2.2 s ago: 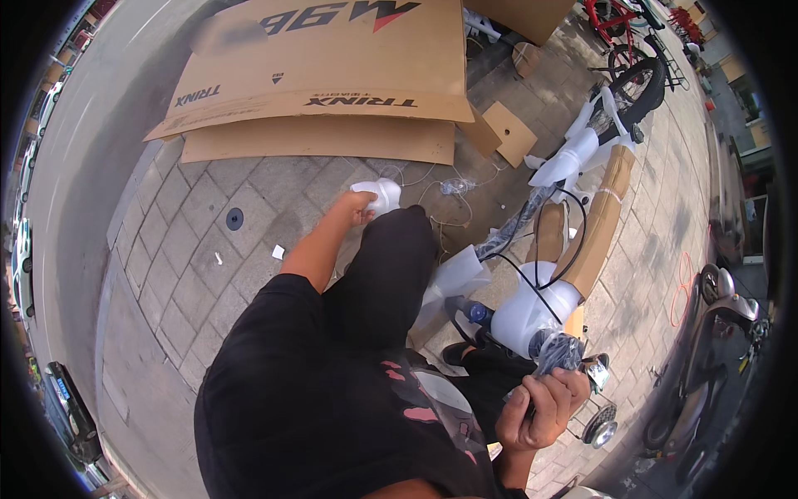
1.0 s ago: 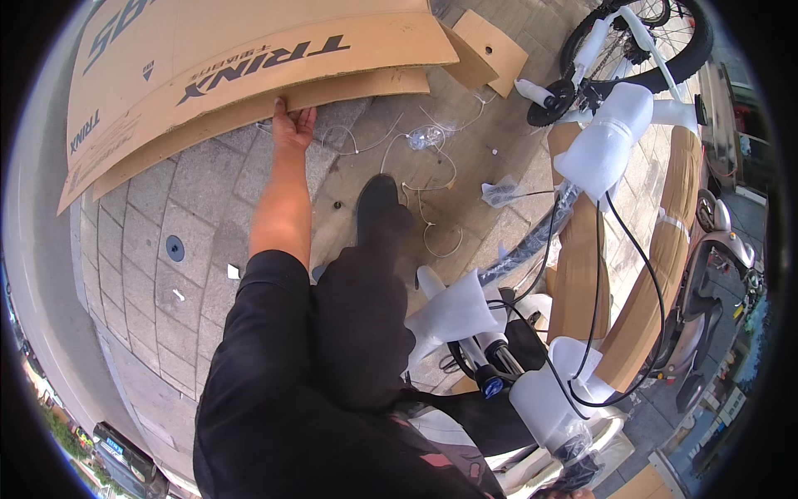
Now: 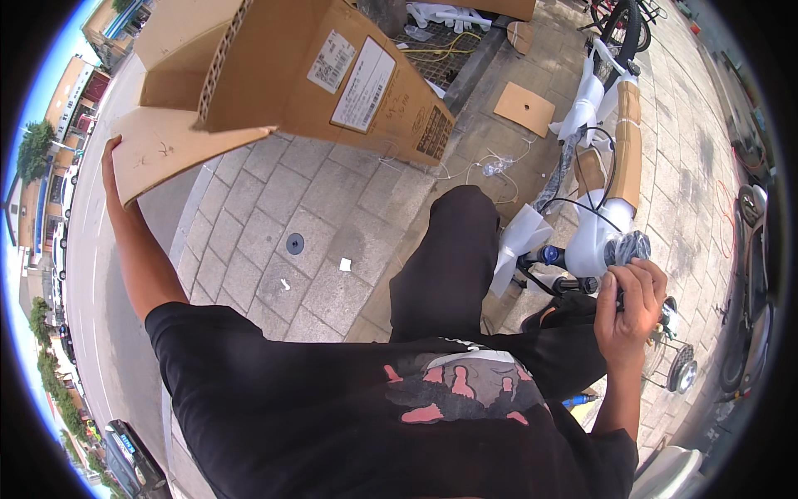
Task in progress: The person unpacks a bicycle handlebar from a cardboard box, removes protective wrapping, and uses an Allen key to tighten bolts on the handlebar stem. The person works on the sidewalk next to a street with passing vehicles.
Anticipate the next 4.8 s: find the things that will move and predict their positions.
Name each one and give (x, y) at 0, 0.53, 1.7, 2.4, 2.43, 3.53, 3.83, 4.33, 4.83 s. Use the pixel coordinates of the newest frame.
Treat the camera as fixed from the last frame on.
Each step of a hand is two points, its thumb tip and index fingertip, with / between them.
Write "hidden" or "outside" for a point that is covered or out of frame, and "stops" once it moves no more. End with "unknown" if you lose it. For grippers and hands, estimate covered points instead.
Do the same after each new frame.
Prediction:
open TRINX cardboard box: (293, 87) (341, 77) (350, 58) (343, 47) stops
clear plastic stem bag: (627, 249) (628, 253) (624, 273) (620, 267) (619, 268) (642, 287) (637, 283) (625, 276) (609, 262)
left hand: (120, 135)/(133, 134) (161, 74)/(173, 78) (167, 73)/(213, 62) (587, 209)/(586, 221) (598, 210)/(596, 222) (622, 263)/(608, 205) (622, 264)/(603, 208) (614, 251)/(603, 206) (610, 205)/(598, 222)
right hand: (615, 277)/(617, 269) (614, 278)/(616, 272) (588, 300)/(651, 266) (622, 249)/(605, 236) (616, 247)/(601, 234) (626, 260)/(620, 270) (630, 247)/(621, 245) (676, 282)/(656, 280) (623, 217)/(616, 227)

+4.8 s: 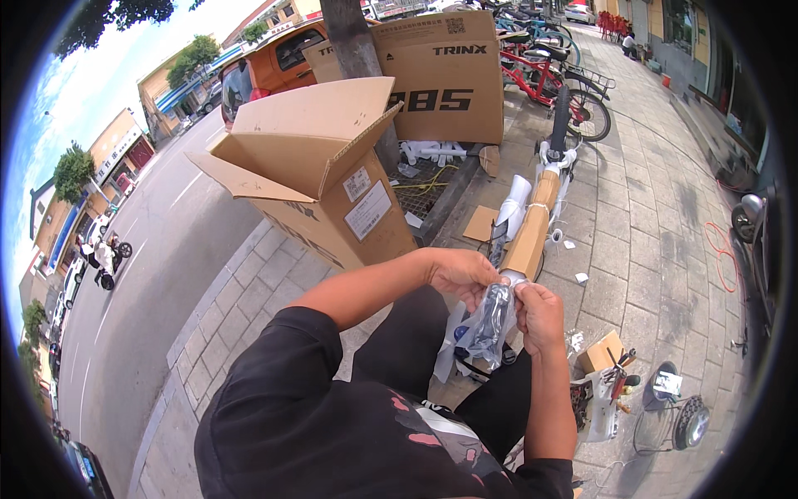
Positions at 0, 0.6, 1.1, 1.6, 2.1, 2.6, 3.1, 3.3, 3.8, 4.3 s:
clear plastic stem bag: (491, 321) (475, 326) (503, 294) (503, 292) (499, 291) (490, 320) (478, 346) (415, 418) (264, 97) hidden
left hand: (506, 278)/(500, 296) (512, 294)/(513, 297) (508, 280)/(505, 293) (495, 281)/(499, 310) (479, 298)/(494, 309) (496, 280)/(504, 276) (440, 366)/(477, 334) (444, 391)/(471, 390) (244, 113)/(242, 97) (317, 163)/(316, 134)
right hand: (520, 286)/(514, 296) (482, 289)/(487, 277) (448, 319)/(459, 320) (449, 320)/(461, 324) (448, 324)/(454, 314) (488, 365)/(507, 345) (464, 397)/(483, 409) (410, 450)/(431, 450) (497, 392)/(493, 397) (536, 371)/(527, 381)

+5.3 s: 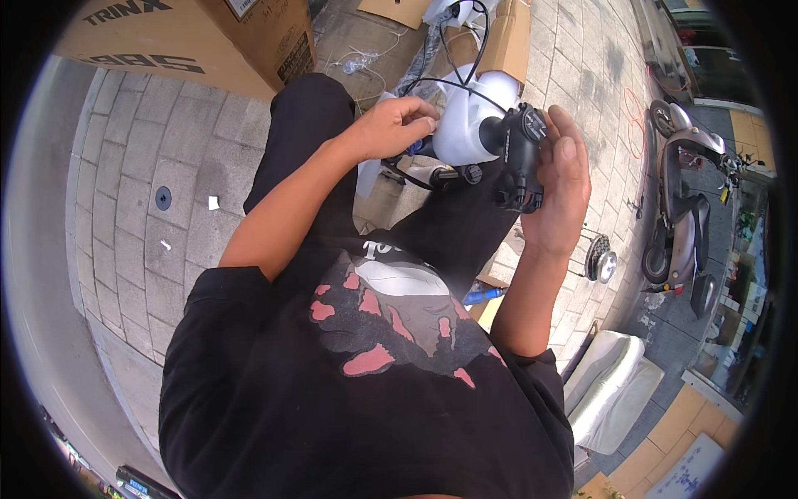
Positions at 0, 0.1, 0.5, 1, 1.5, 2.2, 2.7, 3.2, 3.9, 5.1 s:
white bicycle frame with fork and stem: (496, 81) (489, 85) (478, 92) (466, 92) (478, 75) (478, 73) (469, 76) (460, 80) (474, 70) (475, 57)
left hand: (433, 129)/(436, 120) (433, 160)/(438, 125) (445, 176)/(444, 141) (441, 175)/(434, 144) (450, 177)/(430, 146) (437, 174)/(437, 146) (410, 154)/(420, 136) (406, 149)/(421, 131) (424, 158)/(421, 129) (423, 155)/(422, 132)
right hand: (569, 136)/(552, 109) (554, 117)/(535, 82) (534, 111)/(521, 90) (562, 110)/(528, 93) (634, 184)/(626, 166) (574, 134)/(564, 127) (438, 161)/(446, 153) (435, 162)/(441, 150) (537, 137)/(536, 110) (486, 161)/(489, 150)

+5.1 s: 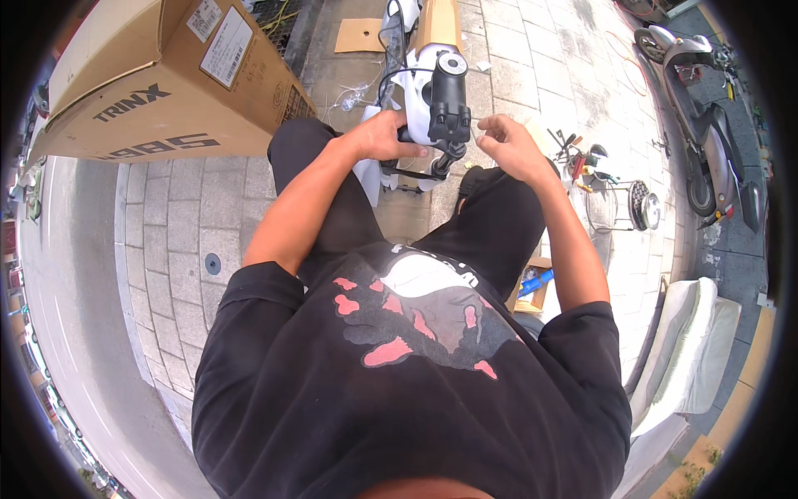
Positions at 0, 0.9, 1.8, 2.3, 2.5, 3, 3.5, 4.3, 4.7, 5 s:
white bicycle frame with fork and stem: (436, 52) (429, 59) (431, 57) (434, 48) (431, 47) (436, 60) (433, 74) (431, 43) stops
handlebar wrapped in foam and plastic: (393, 56) (393, 56) (393, 56) (393, 56) (393, 56) (393, 56) (393, 56) (393, 56) (393, 56) (391, 75)
silver Allen key: hidden hidden hidden hidden hidden hidden (383, 221) (437, 214) (450, 162) (422, 162)
left hand: (424, 154)/(418, 135) (417, 164)/(413, 130) (404, 158)/(397, 143) (403, 159)/(397, 140) (400, 159)/(396, 134) (397, 166)/(400, 146) (387, 171)/(386, 151) (361, 145)/(365, 132) (373, 124)/(373, 116) (372, 122)/(375, 129)
right hand: (481, 139)/(482, 129) (444, 152)/(447, 131) (436, 159)/(442, 151) (436, 158)/(442, 151) (443, 172)/(454, 183) (391, 261)/(398, 264) (366, 309)/(371, 312) (432, 209)/(429, 213) (489, 155)/(476, 162) (474, 160)/(465, 174)

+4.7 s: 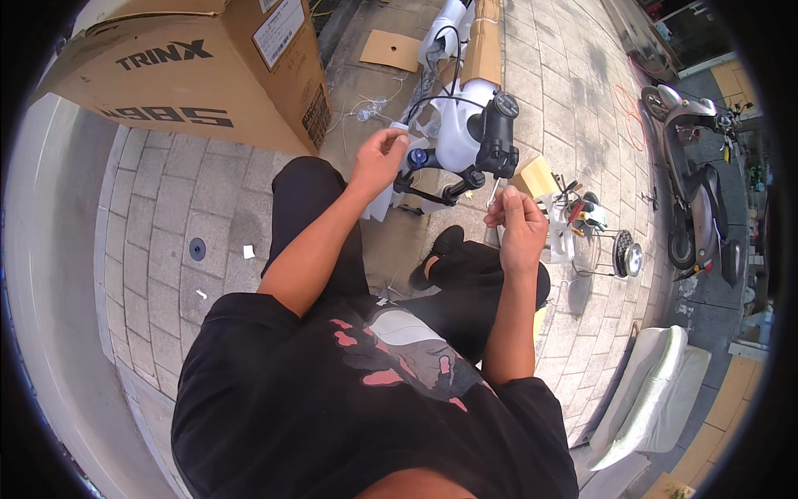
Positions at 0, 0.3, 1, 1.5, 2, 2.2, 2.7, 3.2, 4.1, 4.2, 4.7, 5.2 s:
handlebar wrapped in foam and plastic: (424, 85) (426, 96) (417, 66) (414, 29) (409, 14) (384, 19) (342, 29) (341, 34) (373, 43) (374, 47) (399, 40) (403, 51)
silver Allen key: (495, 191) (471, 185) (495, 182) (513, 190) (518, 183) (524, 194) hidden hidden hidden hidden hidden hidden
black cable with bubble-wrapped brake caliper: hidden hidden hidden hidden hidden hidden (442, 125) (475, 53) hidden hidden hidden hidden
left hand: (402, 139)/(401, 132) (396, 137)/(393, 144) (403, 96)/(421, 101) (387, 86)/(401, 76) (373, 110)/(373, 94) (354, 112)/(356, 99) (316, 116)/(315, 111) (318, 138)/(314, 133) (381, 137)/(375, 128) (384, 140)/(377, 131) (399, 129)/(392, 106) (390, 131)/(376, 105)
right hand: (511, 191)/(498, 195) (498, 193)/(485, 203) (518, 194)/(505, 204) (525, 193)/(511, 201) (539, 159)/(525, 166) (521, 139)/(513, 144) (454, 127)/(459, 117) (465, 62)/(465, 61) (587, 129)/(576, 117) (591, 128)/(577, 114) (354, 68)/(340, 26) (316, 28)/(337, 24)

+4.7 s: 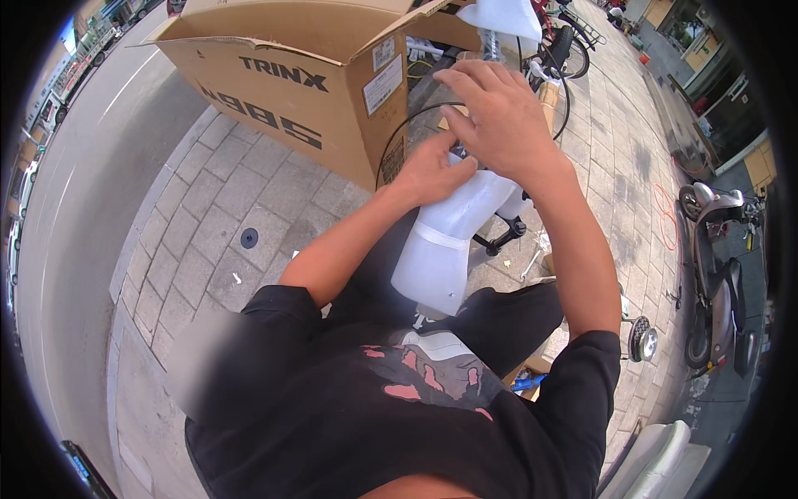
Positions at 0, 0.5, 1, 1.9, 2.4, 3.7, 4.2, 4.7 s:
handlebar wrapped in foam and plastic: (480, 106) (481, 114) (478, 92) (521, 88) (493, 76) (493, 71) (494, 78) (493, 83)
black cable with bubble-wrapped brake caliper: hidden hidden hidden (505, 46) (519, 92) (439, 186) (406, 288) (445, 265)
left hand: (469, 168)/(467, 152) (463, 169)/(455, 150) (458, 134)/(450, 122) (481, 127)/(472, 116) (465, 109)/(464, 93) (459, 108)/(458, 97) (461, 104)/(466, 98) (455, 98)/(464, 95)
right hand: (455, 111)/(453, 83) (428, 82)/(441, 84) (630, 50)/(636, 75) unknown

